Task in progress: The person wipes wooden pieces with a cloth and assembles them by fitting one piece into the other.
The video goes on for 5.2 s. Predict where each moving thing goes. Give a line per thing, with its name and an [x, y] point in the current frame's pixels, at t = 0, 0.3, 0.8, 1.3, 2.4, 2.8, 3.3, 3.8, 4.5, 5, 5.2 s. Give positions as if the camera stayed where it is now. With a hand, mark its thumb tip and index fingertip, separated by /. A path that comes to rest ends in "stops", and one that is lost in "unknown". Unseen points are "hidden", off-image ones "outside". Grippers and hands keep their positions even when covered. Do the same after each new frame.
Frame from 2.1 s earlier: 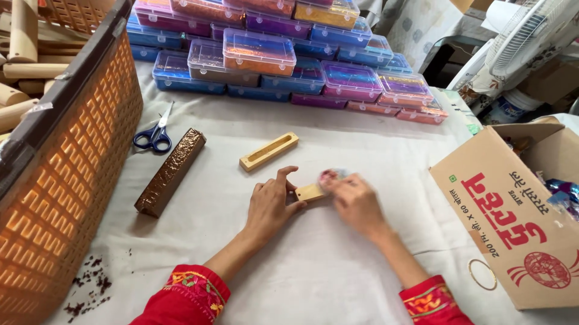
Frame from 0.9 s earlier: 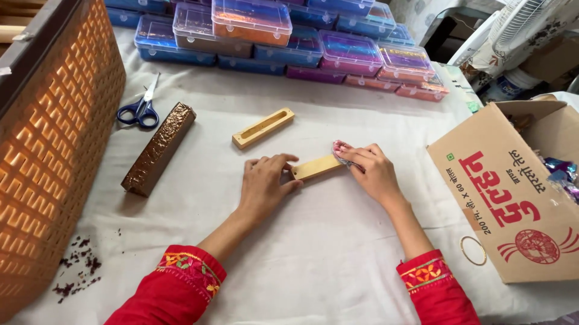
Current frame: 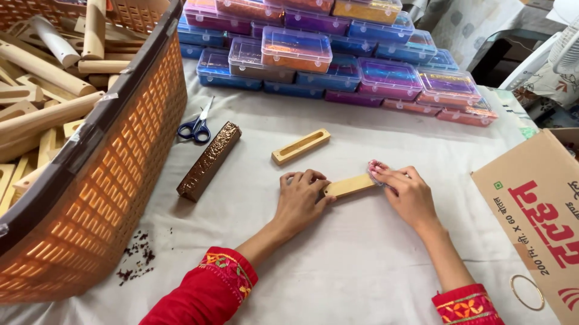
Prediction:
slotted wooden block: [350, 186] [334, 188] [332, 188] [345, 186] [350, 188] [346, 189] [348, 186] [345, 182] [366, 177] [370, 173] [349, 183]
floral wiping cloth: [377, 172] [344, 179] [344, 180] [344, 180] [372, 175] [355, 182] [367, 174] [371, 169] [337, 175] [341, 176] [374, 171]
left hand: [333, 199]/[327, 184] [323, 195]/[328, 175] [322, 195]/[326, 172] [325, 196]/[325, 170] [332, 204]/[327, 165] [333, 204]/[328, 167] [331, 203]/[326, 168] [329, 196]/[320, 162] [331, 197]/[322, 182] [332, 195]/[326, 182] [327, 192]/[327, 172]
right hand: [385, 189]/[372, 175] [359, 196]/[343, 180] [358, 196]/[343, 181] [354, 201]/[341, 187] [376, 189]/[367, 179] [368, 190]/[360, 180] [376, 188]/[369, 178] [382, 188]/[367, 173] [353, 194]/[337, 177] [355, 198]/[338, 178] [381, 183]/[369, 169]

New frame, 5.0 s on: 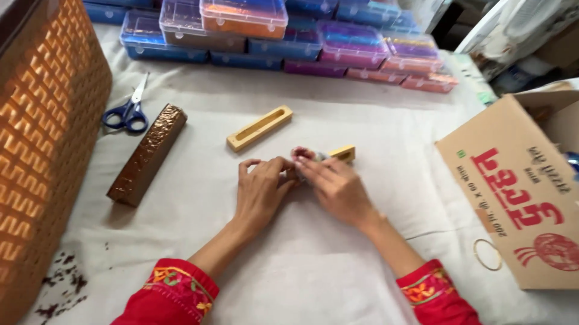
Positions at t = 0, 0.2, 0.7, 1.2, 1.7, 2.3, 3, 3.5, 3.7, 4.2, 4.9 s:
slotted wooden block: [337, 155] [315, 167] [317, 169] [320, 168] [320, 173] [325, 169] [304, 173] [305, 173] [305, 173] [326, 162] [308, 168]
floral wiping cloth: [306, 160] [341, 153] [341, 152] [350, 150] [342, 156] [311, 166] [325, 158] [327, 157] [326, 158] [300, 164] [336, 152]
left hand: [297, 182]/[290, 168] [292, 178]/[291, 157] [299, 179]/[289, 170] [298, 181]/[289, 169] [293, 186]/[287, 160] [299, 189]/[289, 171] [283, 180]/[279, 169] [282, 182]/[282, 162] [286, 182]/[288, 166] [282, 180]/[278, 173] [290, 183]/[281, 167]
right hand: [321, 182]/[303, 163] [348, 165]/[336, 151] [355, 168]/[344, 151] [359, 162]/[346, 147] [350, 170]/[340, 161] [322, 186]/[311, 173] [341, 172]/[328, 159] [332, 175]/[316, 164] [332, 172]/[320, 161] [316, 185]/[298, 168] [345, 167]/[336, 157]

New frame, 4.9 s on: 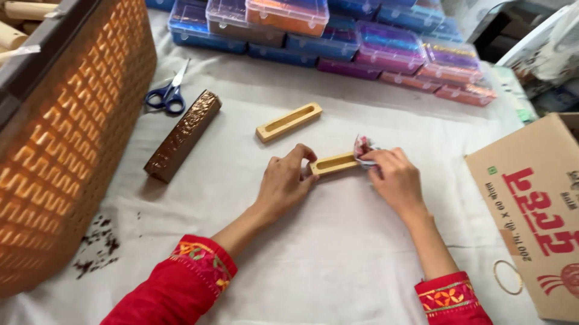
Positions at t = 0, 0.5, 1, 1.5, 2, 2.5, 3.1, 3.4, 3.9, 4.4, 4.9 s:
slotted wooden block: [337, 164] [339, 163] [340, 166] [339, 162] [341, 166] [371, 139] [359, 134] stops
slotted wooden block: [289, 122] [289, 122] [289, 122] [289, 122] [289, 122] [320, 145] [323, 143] [357, 171] [345, 172] [332, 175] [337, 173]
floral wiping cloth: [365, 152] [367, 153] [364, 152] [364, 149] [373, 158] [404, 153] [386, 156] [325, 169] [334, 163] [339, 166] [353, 161]
left hand: [317, 178]/[310, 160] [317, 176]/[312, 158] [323, 179]/[313, 161] [320, 174]/[311, 161] [318, 174]/[314, 153] [307, 168]/[303, 139] [322, 190]/[319, 168] [318, 186]/[317, 162] stops
right hand: [374, 168]/[366, 157] [371, 168]/[366, 158] [369, 174]/[357, 153] [370, 170]/[359, 148] [382, 172]/[376, 147] [401, 160]/[404, 137] [389, 164]/[387, 145] [338, 178]/[331, 161] [338, 185]/[330, 174] [346, 178]/[340, 165] [357, 171]/[355, 157]

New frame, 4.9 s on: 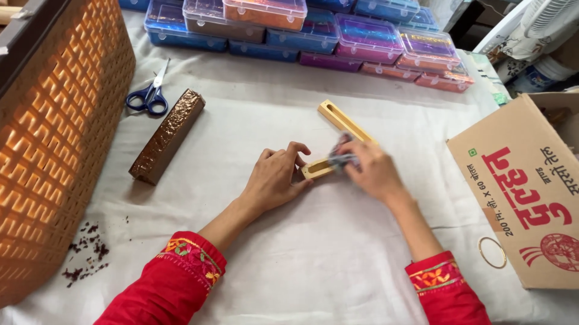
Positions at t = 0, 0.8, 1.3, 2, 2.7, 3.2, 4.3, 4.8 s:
slotted wooden block: [327, 165] [321, 164] [343, 157] [330, 160] [327, 158] [332, 158] [340, 155] [338, 160]
floral wiping cloth: [343, 153] [337, 148] [318, 153] [354, 151] [322, 154] [324, 153] [314, 159] [318, 160]
left hand: [311, 183]/[306, 152] [307, 165]/[306, 159] [308, 176]/[302, 160] [310, 177]/[303, 160] [303, 177]/[297, 142] [305, 175]/[301, 146] [308, 173]/[299, 156] [304, 175]/[299, 160]
right hand: [348, 163]/[344, 149] [336, 165]/[329, 152] [323, 179]/[313, 158] [354, 174]/[340, 162] [330, 179]/[316, 156] [328, 177]/[316, 161] [326, 178]/[311, 162] [332, 174]/[320, 164]

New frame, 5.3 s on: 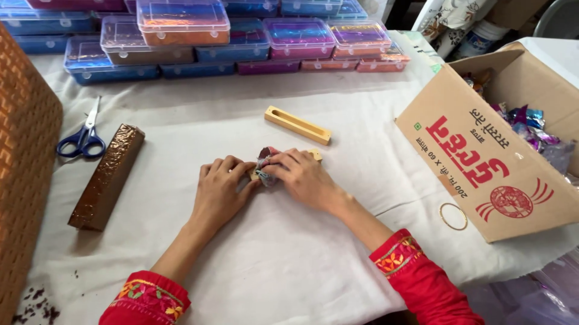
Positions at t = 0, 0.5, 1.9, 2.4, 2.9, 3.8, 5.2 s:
slotted wooden block: [298, 125] [298, 125] [298, 125] [304, 129] [321, 134] [323, 115] [284, 157]
slotted wooden block: [303, 160] [301, 159] [285, 163] [283, 163] [282, 163] [283, 162] [283, 169]
floral wiping cloth: [268, 166] [263, 164] [402, 139] [392, 136] stops
left hand: [258, 182]/[252, 166] [260, 182]/[252, 168] [258, 181]/[251, 165] [254, 178]/[249, 161] [254, 177]/[248, 160] [258, 180]/[246, 157] [257, 176]/[242, 148]
right hand: [284, 176]/[268, 167] [279, 177]/[266, 170] [353, 120]/[368, 101] [314, 142]/[315, 132] [342, 127]/[341, 121] [327, 131]/[332, 111] [304, 169]/[302, 142]

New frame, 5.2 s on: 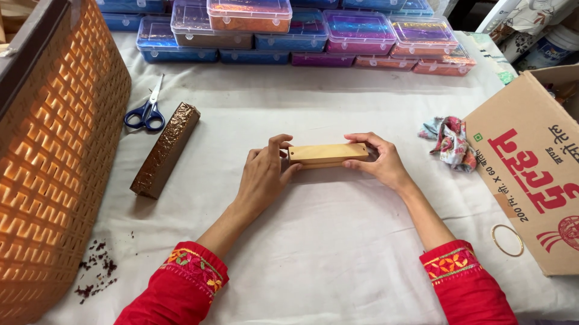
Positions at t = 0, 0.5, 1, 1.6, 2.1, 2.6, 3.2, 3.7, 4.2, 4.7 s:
slotted wooden block: [327, 152] [328, 153] [326, 152] [325, 150] [325, 152] [324, 154] [324, 155] [325, 155] [323, 155] [316, 154]
left hand: [299, 167]/[288, 137] [296, 166]/[286, 143] [297, 166]/[283, 138] [306, 168]/[286, 136] [295, 164]/[285, 138] [294, 166]/[286, 139] [294, 168]/[273, 134] [295, 167]/[277, 132] [300, 175]/[280, 129] outside
right hand: [345, 166]/[347, 139] [345, 168]/[347, 136] [342, 169]/[345, 131] [353, 161]/[355, 126] [449, 130]/[402, 99] [368, 144]/[370, 121] [347, 167]/[345, 145] [346, 169]/[341, 146] [343, 173]/[343, 139] [344, 157]/[337, 134]

